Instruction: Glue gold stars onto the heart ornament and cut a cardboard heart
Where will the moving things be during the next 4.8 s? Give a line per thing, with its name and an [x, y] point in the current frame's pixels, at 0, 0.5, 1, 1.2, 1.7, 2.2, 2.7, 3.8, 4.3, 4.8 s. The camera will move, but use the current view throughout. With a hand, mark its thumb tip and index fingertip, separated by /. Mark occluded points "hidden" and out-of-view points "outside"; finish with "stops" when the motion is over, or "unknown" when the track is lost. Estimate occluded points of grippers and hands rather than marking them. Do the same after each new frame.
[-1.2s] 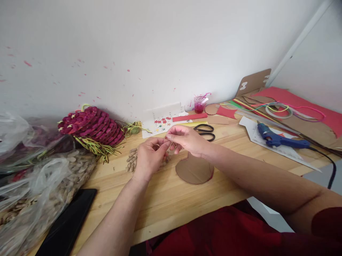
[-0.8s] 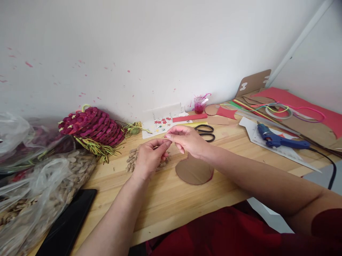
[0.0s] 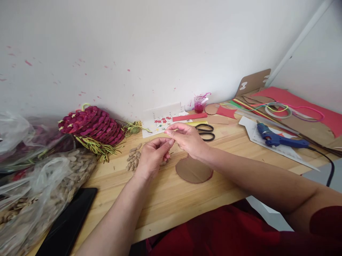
small gold star sticker: [173, 139] [165, 139] [156, 135] [154, 135] [157, 139] [160, 138] [168, 139] stops
left hand: [175, 140]/[173, 143] [166, 136]/[162, 139] [159, 135]/[155, 138] [159, 134]/[155, 137] [162, 135]/[155, 138] [161, 132]/[157, 137] [170, 139]/[167, 141] [168, 138]/[167, 135] [167, 138]/[165, 142] [169, 140]/[166, 141]
right hand: [165, 131]/[167, 132] [166, 140]/[168, 141] [170, 145]/[171, 152] [165, 141]/[167, 144] [160, 147]/[165, 147] [165, 135]/[169, 137] [168, 135]/[170, 137] [165, 138]/[169, 136] [165, 138]/[168, 139] [167, 136]/[172, 140]

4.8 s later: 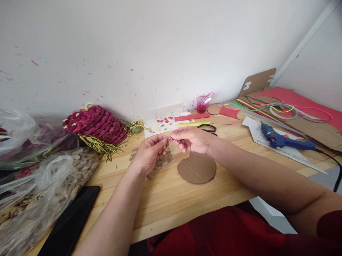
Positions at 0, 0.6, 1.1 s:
small gold star sticker: [169, 138] [167, 138] [151, 133]
left hand: [171, 140]/[168, 140] [170, 137]/[168, 141] [152, 129]/[151, 136]
right hand: [169, 136]/[174, 139] [167, 135]/[172, 140] [166, 156]/[169, 160]

